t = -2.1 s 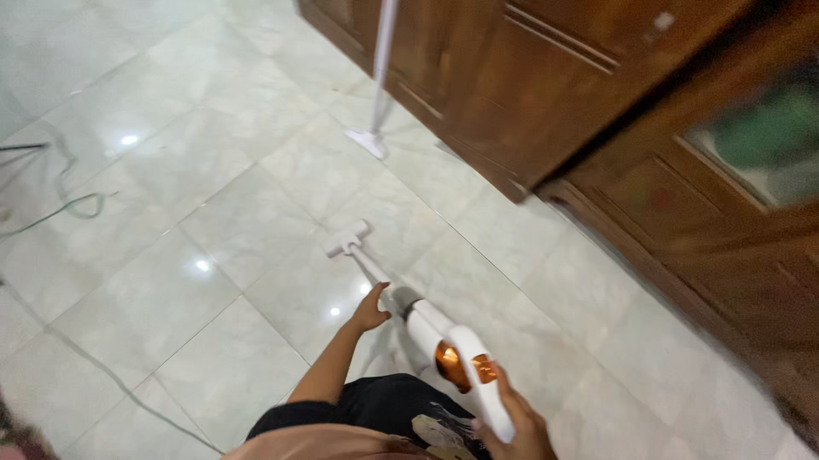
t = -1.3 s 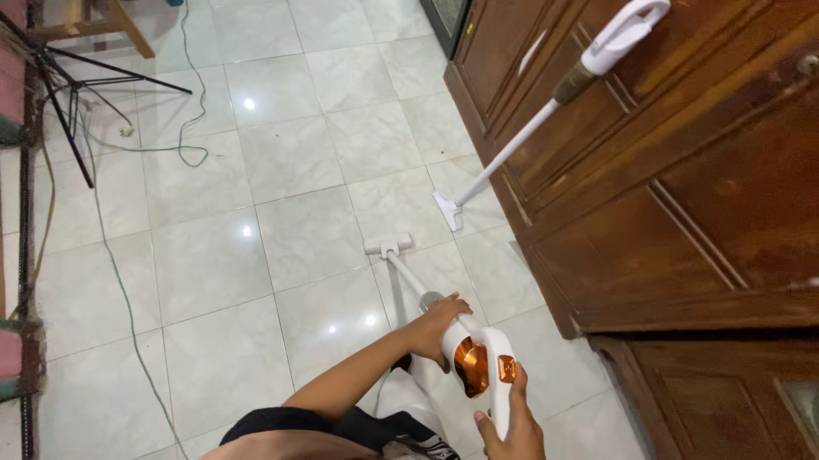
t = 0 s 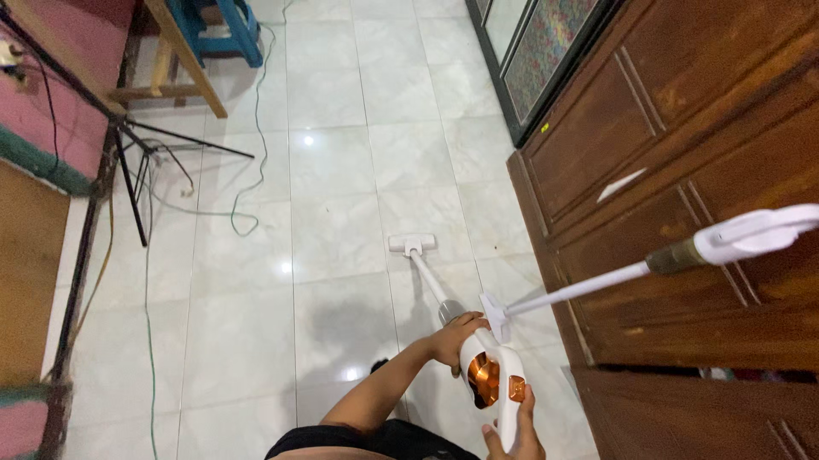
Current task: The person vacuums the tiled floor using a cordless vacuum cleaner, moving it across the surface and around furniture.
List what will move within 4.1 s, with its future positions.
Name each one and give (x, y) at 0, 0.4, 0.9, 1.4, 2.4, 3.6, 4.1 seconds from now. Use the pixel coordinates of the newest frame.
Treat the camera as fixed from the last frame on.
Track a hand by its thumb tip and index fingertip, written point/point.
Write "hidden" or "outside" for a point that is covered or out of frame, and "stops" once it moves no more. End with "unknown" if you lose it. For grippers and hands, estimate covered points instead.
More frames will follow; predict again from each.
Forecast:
white and copper cordless vacuum: (468, 337) (443, 280) (475, 207) (484, 157) (480, 40) outside outside
left hand: (455, 377)/(490, 325) (432, 309)/(463, 268) (461, 238)/(489, 200) (473, 186)/(492, 150) (471, 76)/(485, 45) (459, 10)/outside outside
right hand: (489, 424)/(533, 383) (462, 345)/(501, 305) (481, 263)/(522, 232) (502, 200)/(527, 173) (505, 49)/(523, 30) outside outside

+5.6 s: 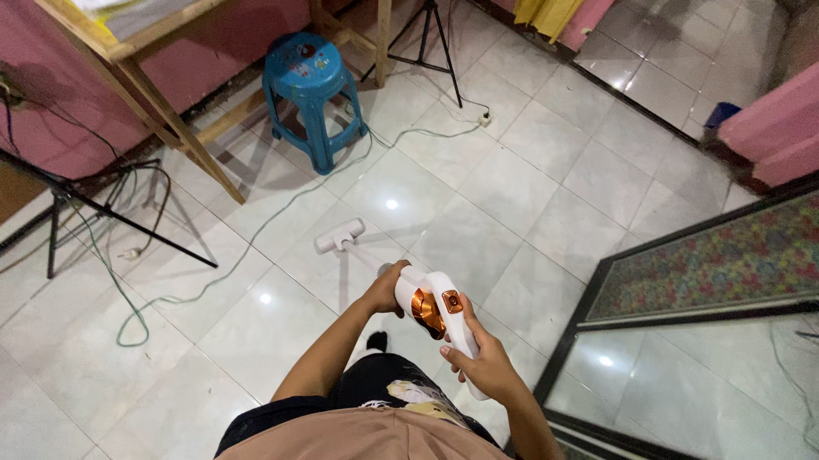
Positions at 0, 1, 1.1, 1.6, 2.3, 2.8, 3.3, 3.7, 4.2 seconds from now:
white and copper cordless vacuum: (409, 286) (383, 448) (372, 437) (280, 391) (370, 370) (371, 288) (361, 288) (350, 348) outside
left hand: (404, 318)/(412, 264) outside/(385, 408) (381, 454)/(374, 396) (294, 409)/(294, 355) (377, 395)/(384, 346) (378, 309)/(377, 278) (366, 308)/(364, 273) (360, 364)/(350, 315) outside/(319, 418)
right hand: (442, 350)/(465, 295) outside outside outside/(324, 431) (400, 458)/(436, 395) (415, 364)/(432, 306) (406, 350)/(418, 292) (400, 427)/(407, 344) outside

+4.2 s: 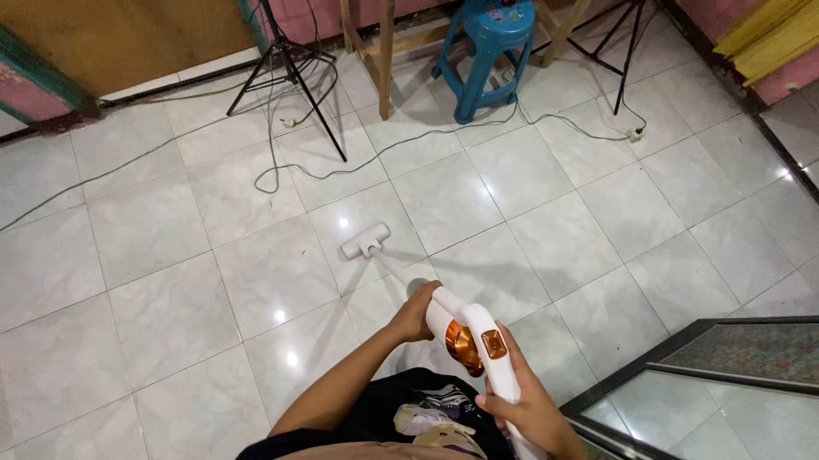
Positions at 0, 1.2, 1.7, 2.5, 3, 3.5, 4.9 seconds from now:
white and copper cordless vacuum: (440, 310) (480, 285) (525, 250) (511, 299) (467, 264) (387, 295) (466, 360)
left hand: (436, 335)/(439, 284) (474, 305)/(486, 269) (498, 283)/(522, 234) (488, 310)/(527, 289) (454, 276)/(485, 260) (373, 308)/(412, 302) (447, 358)/(482, 376)
right hand: (478, 403)/(495, 323) (476, 363)/(525, 317) (554, 308)/(594, 269) (505, 359)/(561, 357) (427, 305)/(478, 318) (309, 326)/(370, 355) (400, 356)/(438, 399)

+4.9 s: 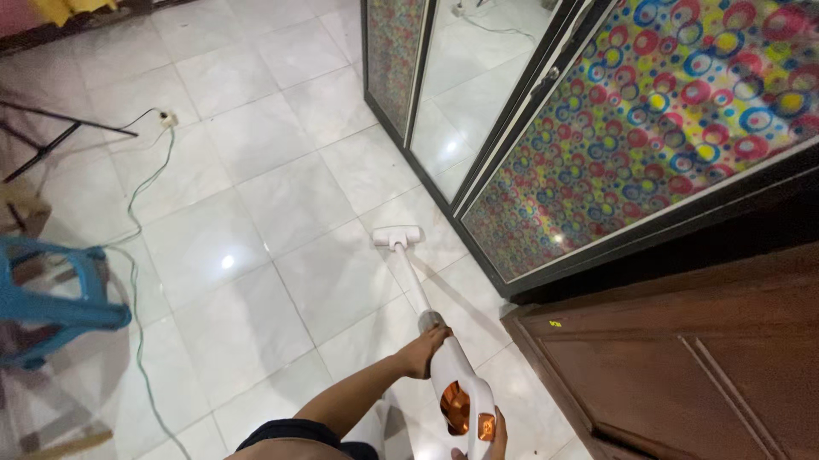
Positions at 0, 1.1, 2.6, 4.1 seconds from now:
white and copper cordless vacuum: (444, 355) (470, 457) (390, 367) outside
left hand: (442, 371)/(455, 335) outside/(470, 427) (394, 369)/(401, 340) outside
right hand: (453, 439)/(486, 390) outside outside/(445, 408) outside

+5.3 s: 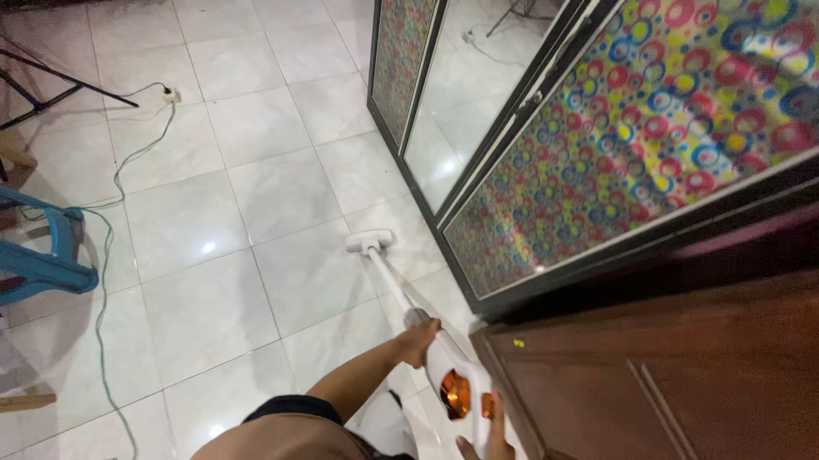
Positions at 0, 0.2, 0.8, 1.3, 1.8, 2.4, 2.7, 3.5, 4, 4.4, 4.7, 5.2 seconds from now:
white and copper cordless vacuum: (436, 350) (421, 307) (438, 341) outside outside outside outside (276, 411) (254, 373) (197, 340) (192, 340) outside
left hand: (424, 368)/(441, 327) (418, 327)/(426, 289) (433, 356)/(431, 315) outside/(365, 411) outside outside outside/(277, 454) (298, 415)/(262, 374) (269, 381)/(256, 344) (217, 353)/(212, 316) (218, 354)/(209, 312) outside/(292, 414)
right hand: (461, 425)/(500, 383) (446, 387)/(471, 331) (500, 419)/(510, 349) outside outside outside outside/(355, 459) (351, 447)/(334, 377) (318, 425)/(311, 359) (246, 397)/(250, 339) (217, 402)/(234, 335) outside

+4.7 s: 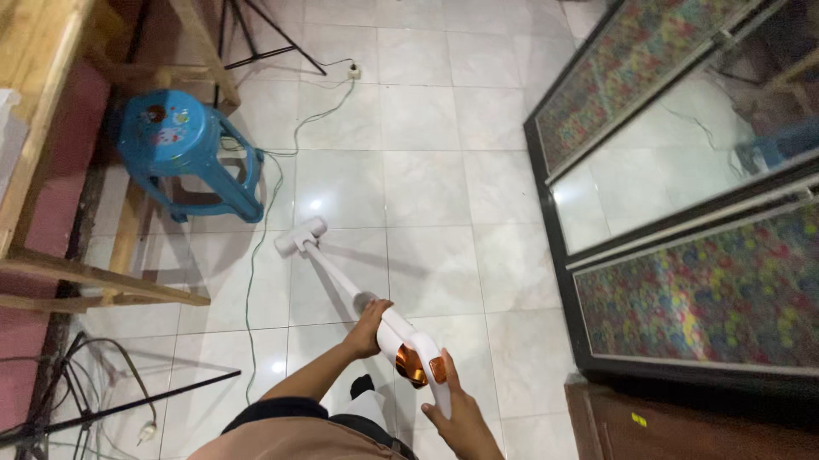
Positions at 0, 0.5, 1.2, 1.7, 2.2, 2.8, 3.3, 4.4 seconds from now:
white and copper cordless vacuum: (389, 330) outside outside outside (633, 442) (659, 287) (682, 266) (587, 428)
left hand: (385, 343)/(392, 303) outside/(471, 443) outside outside/(568, 432) outside/(643, 423) (636, 315)/(654, 274) (664, 294)/(671, 252) (584, 448)/(559, 398)
right hand: (426, 408)/(449, 349) outside outside outside outside (706, 361)/(745, 326) (752, 320)/(779, 286) outside/(681, 415)

